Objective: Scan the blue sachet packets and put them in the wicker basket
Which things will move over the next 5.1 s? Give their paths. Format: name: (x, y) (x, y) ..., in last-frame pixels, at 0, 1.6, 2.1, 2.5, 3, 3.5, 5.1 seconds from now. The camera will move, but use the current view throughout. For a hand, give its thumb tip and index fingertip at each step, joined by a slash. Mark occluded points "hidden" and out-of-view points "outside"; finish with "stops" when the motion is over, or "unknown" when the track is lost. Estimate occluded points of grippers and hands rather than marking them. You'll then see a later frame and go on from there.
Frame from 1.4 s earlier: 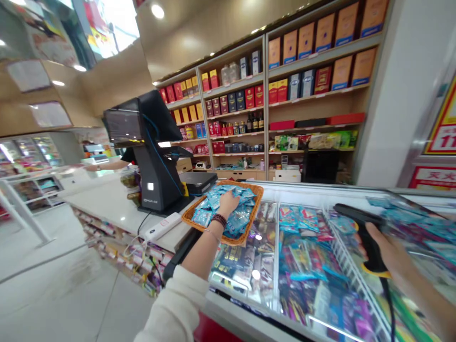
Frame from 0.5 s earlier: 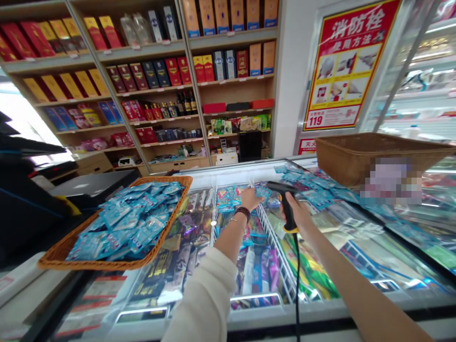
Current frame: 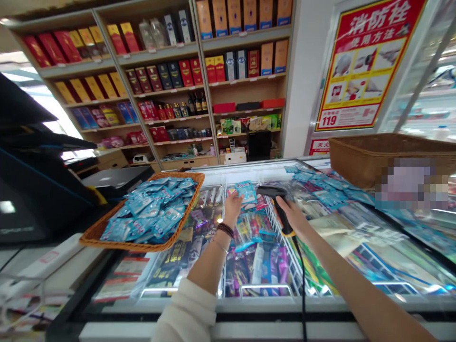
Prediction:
black and yellow barcode scanner: (278, 206) (269, 204) (260, 205) (284, 199) (358, 204) (379, 208) (259, 209)
blue sachet packet: (246, 192) (222, 186) (152, 189) hidden hidden hidden hidden
left hand: (244, 195)/(242, 195) (226, 187)/(221, 190) (151, 195)/(145, 184) (167, 193)/(169, 185) (301, 202)/(301, 189) (360, 199)/(354, 186) (237, 191)/(231, 189)
right hand: (273, 195)/(276, 207) (262, 197)/(270, 209) (252, 199)/(260, 208) (277, 191)/(282, 200) (355, 190)/(351, 202) (379, 193)/(367, 207) (255, 202)/(256, 216)

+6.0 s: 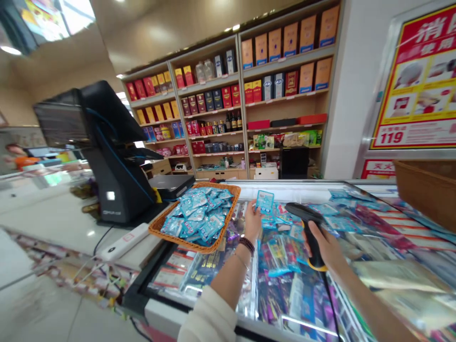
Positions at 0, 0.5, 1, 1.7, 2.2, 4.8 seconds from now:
black and yellow barcode scanner: (310, 230) (309, 229) (323, 230) (344, 231) (336, 232) (339, 232)
blue sachet packet: hidden hidden hidden (294, 215) (289, 206) hidden

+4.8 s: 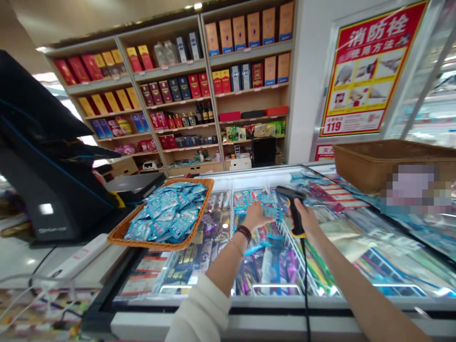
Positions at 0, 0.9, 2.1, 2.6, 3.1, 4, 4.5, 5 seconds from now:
black and yellow barcode scanner: (294, 207) (289, 210) (283, 213) (261, 198) (250, 202) (298, 204) (281, 211) (278, 212)
blue sachet packet: (267, 209) hidden (249, 193) (207, 182) (182, 189) hidden hidden hidden
blue sachet packet: hidden hidden hidden hidden hidden (267, 205) (254, 199) (252, 200)
right hand: (290, 197)/(291, 209) (284, 200)/(283, 209) (277, 205)/(281, 216) (257, 188)/(259, 200) (245, 193)/(251, 203) (295, 192)/(294, 203) (277, 199)/(278, 212) (275, 201)/(274, 214)

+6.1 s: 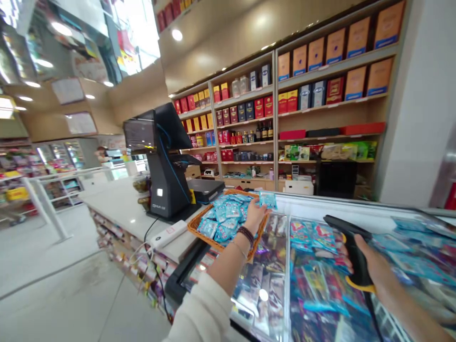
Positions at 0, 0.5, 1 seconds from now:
black and yellow barcode scanner: (353, 247) (403, 259) outside
blue sachet packet: (267, 199) (243, 201) hidden
left hand: (269, 203)/(263, 198) (248, 197)/(246, 195) (333, 232)/(334, 226)

